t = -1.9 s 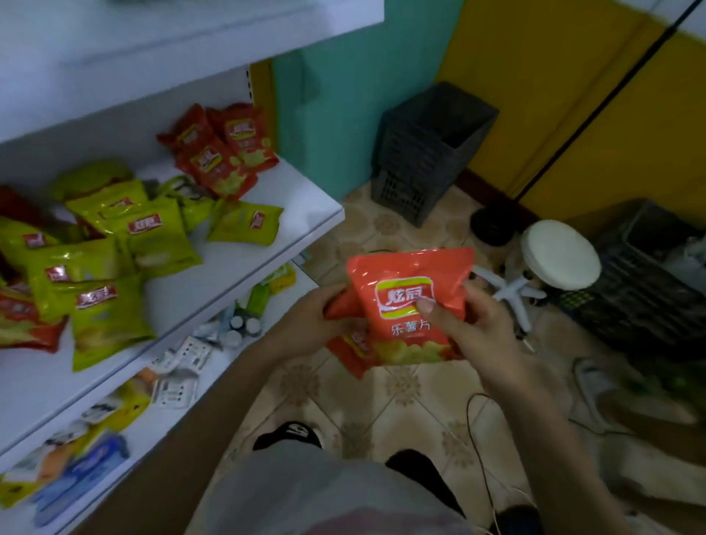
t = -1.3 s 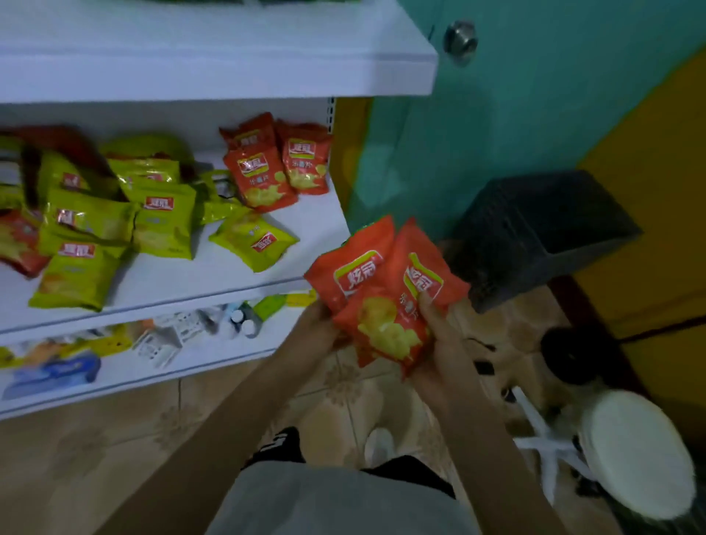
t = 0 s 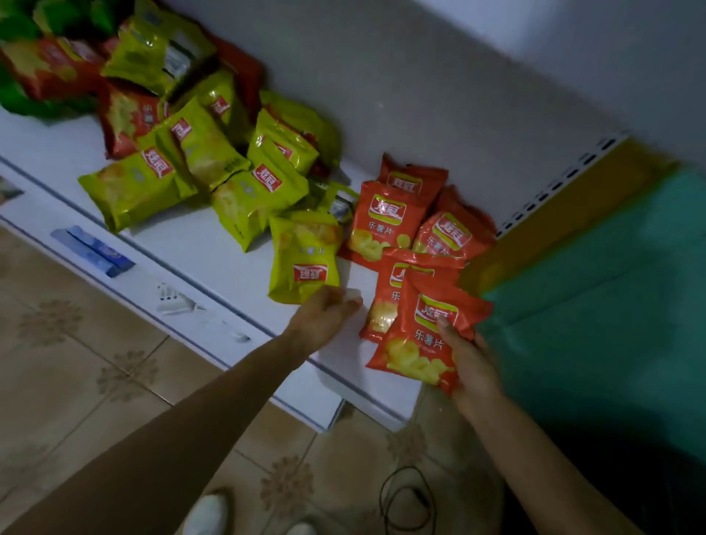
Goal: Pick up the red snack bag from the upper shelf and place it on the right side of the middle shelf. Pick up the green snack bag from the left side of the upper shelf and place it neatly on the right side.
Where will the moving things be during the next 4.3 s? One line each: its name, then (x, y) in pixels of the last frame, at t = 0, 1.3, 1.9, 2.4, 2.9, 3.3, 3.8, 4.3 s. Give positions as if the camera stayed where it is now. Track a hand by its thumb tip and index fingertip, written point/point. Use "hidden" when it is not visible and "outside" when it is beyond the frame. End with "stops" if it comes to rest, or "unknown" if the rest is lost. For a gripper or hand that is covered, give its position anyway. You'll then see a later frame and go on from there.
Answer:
bunch of red snack bags: (421, 320) (457, 267) (431, 251) (422, 244) stops
left hand: (364, 298)/(350, 299) (376, 320)/(364, 293) (372, 297)/(364, 260) (366, 285)/(360, 241) (352, 290)/(355, 243) (306, 328)/(314, 270) (65, 439)/(5, 297) unknown
right hand: (433, 318)/(435, 316) (465, 273)/(469, 279) (417, 261)/(439, 255) (415, 252)/(439, 241) (417, 261)/(434, 257) (370, 311)/(394, 295) (36, 389)/(103, 305) unknown

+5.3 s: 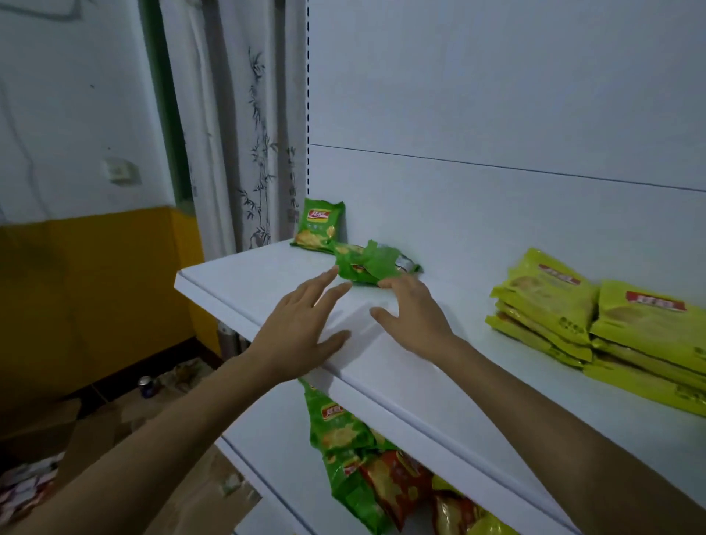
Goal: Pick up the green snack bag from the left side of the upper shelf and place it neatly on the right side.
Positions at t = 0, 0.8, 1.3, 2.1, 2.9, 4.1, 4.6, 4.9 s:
green snack bag: (318, 225) (313, 219) (317, 226) (313, 221) (334, 212) outside outside outside
green snack bag: (355, 264) (355, 264) (359, 250) (343, 245) (386, 242) outside outside outside
green snack bag: (388, 261) (377, 257) (379, 258) (364, 241) (407, 203) hidden hidden outside
left hand: (351, 329)/(348, 280) (320, 221)/(305, 200) (322, 225)/(316, 219) (337, 229)/(348, 230) (364, 229)/(370, 221) outside outside outside
right hand: (372, 306)/(381, 281) (348, 277)/(355, 265) (374, 271)/(367, 247) (348, 268)/(342, 238) (414, 201)/(408, 184) unknown

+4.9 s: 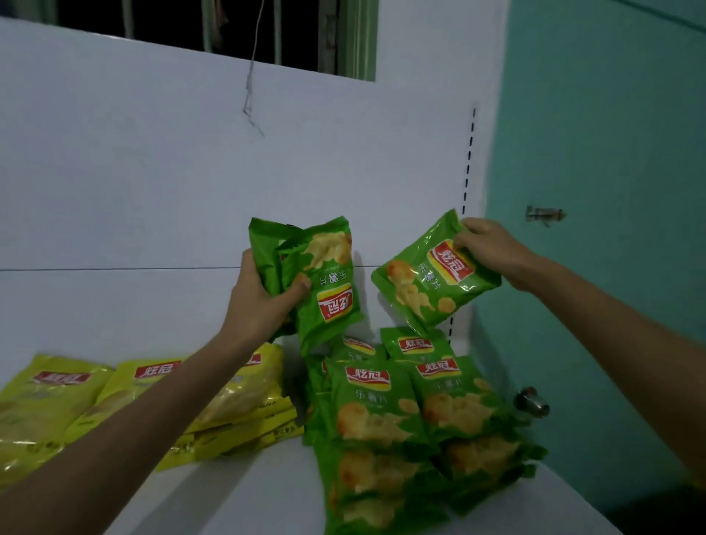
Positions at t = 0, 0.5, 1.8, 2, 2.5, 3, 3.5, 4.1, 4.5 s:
green snack bag: (268, 254) (270, 264) (331, 287) (313, 290) (282, 299) (310, 296) (347, 321) (355, 322) (355, 322)
green snack bag: (324, 283) (349, 273) (414, 251) (402, 259) (385, 327) (394, 355) (396, 401) (391, 397) (405, 400)
green snack bag: (437, 272) (423, 311) (426, 328) (426, 328) (426, 328) (426, 328) (426, 328) (426, 328) (418, 322)
left hand: (314, 273)/(283, 251) (328, 274)/(295, 260) (354, 287)/(335, 267) (328, 296)/(316, 275) (292, 298)/(285, 286) (315, 299)/(314, 297) (346, 324)/(336, 333) (328, 281)/(314, 275) (446, 392)/(427, 329)
right hand: (453, 241)/(447, 243) (405, 277)/(399, 272) (417, 244)/(412, 239) (412, 258)/(402, 244) (360, 297)/(345, 308) (363, 326)/(359, 341) (360, 349)/(357, 327) (358, 327)/(348, 315) (403, 312)/(395, 300)

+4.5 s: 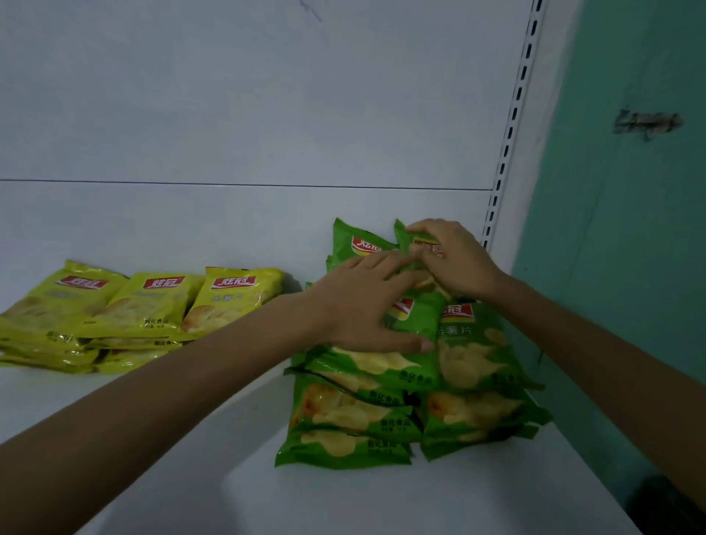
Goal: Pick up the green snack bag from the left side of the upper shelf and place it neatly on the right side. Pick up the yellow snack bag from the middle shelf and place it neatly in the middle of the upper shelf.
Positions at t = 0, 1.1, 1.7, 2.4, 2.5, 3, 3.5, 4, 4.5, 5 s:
green snack bag: (381, 340) (365, 329) (362, 329) (372, 331) (372, 325) stops
green snack bag: (428, 256) (445, 287) (438, 296) (453, 295) (453, 295) (453, 295) (453, 295) hidden hidden hidden
left hand: (433, 337)/(429, 263) (417, 325)/(396, 273) (426, 327)/(399, 275) (416, 300)/(400, 248) (420, 296)/(400, 237) (234, 457)/(251, 292) unknown
right hand: (413, 244)/(407, 229) (380, 244)/(370, 243) (411, 263)/(401, 260) (459, 249)/(461, 235) (458, 244)/(466, 219) (310, 342)/(324, 260) outside outside outside outside

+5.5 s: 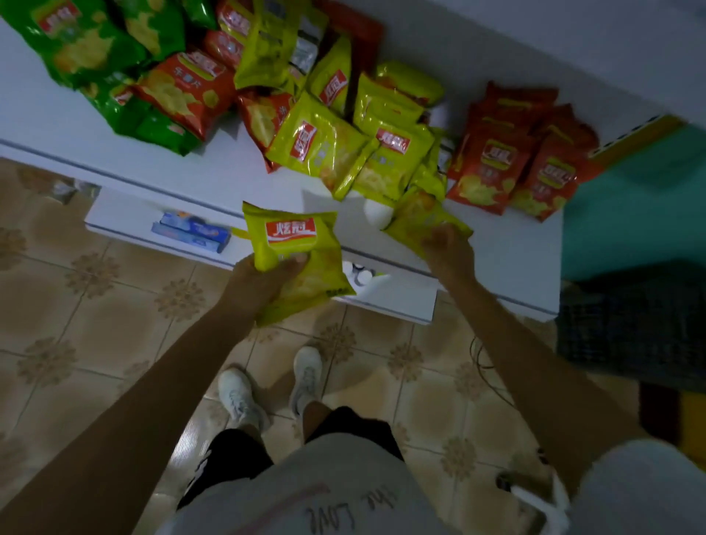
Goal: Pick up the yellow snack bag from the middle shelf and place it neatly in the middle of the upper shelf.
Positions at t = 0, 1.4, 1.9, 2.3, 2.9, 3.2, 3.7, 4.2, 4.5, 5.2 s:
yellow snack bag: (296, 260) (34, 282) outside hidden hidden hidden outside outside outside outside
yellow snack bag: (426, 224) (156, 321) outside hidden hidden hidden outside outside outside outside
left hand: (309, 261)/(302, 250) (31, 412)/(68, 282) outside unknown
right hand: (417, 236)/(428, 233) (98, 340)/(191, 285) outside unknown

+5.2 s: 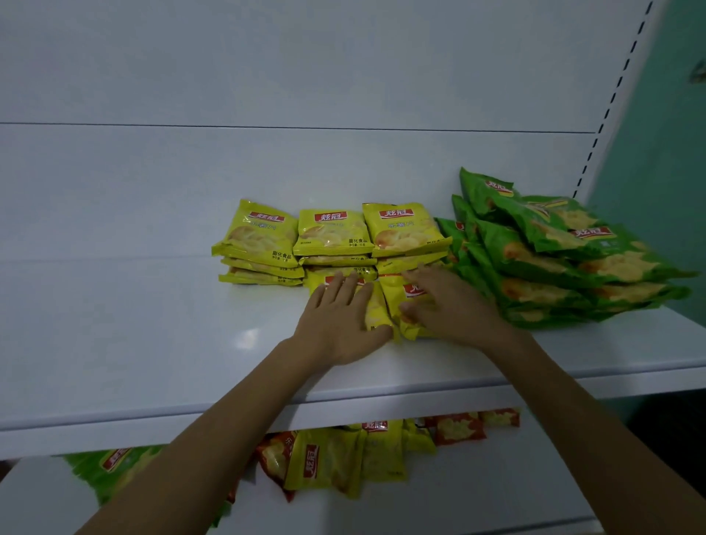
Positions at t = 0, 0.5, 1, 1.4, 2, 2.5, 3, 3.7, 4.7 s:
yellow snack bag: (415, 303) (415, 303) (421, 305) (427, 328) stops
yellow snack bag: (325, 460) (325, 460) (325, 460) (325, 460) (325, 460) (315, 459) (317, 485) outside outside
yellow snack bag: (382, 449) (382, 449) (382, 449) (382, 449) (382, 449) (382, 449) (382, 449) (376, 443) (390, 474)
left hand: (390, 324)/(371, 277) (398, 324)/(367, 266) (385, 315)/(357, 273) (331, 421)/(331, 368) outside outside outside outside outside
right hand: (399, 303)/(400, 276) (401, 307)/(400, 279) (416, 307)/(418, 281) (372, 410)/(376, 382) outside (332, 480)/(324, 425) (329, 477)/(333, 466) (371, 474)/(384, 474) (394, 487)/(397, 467)

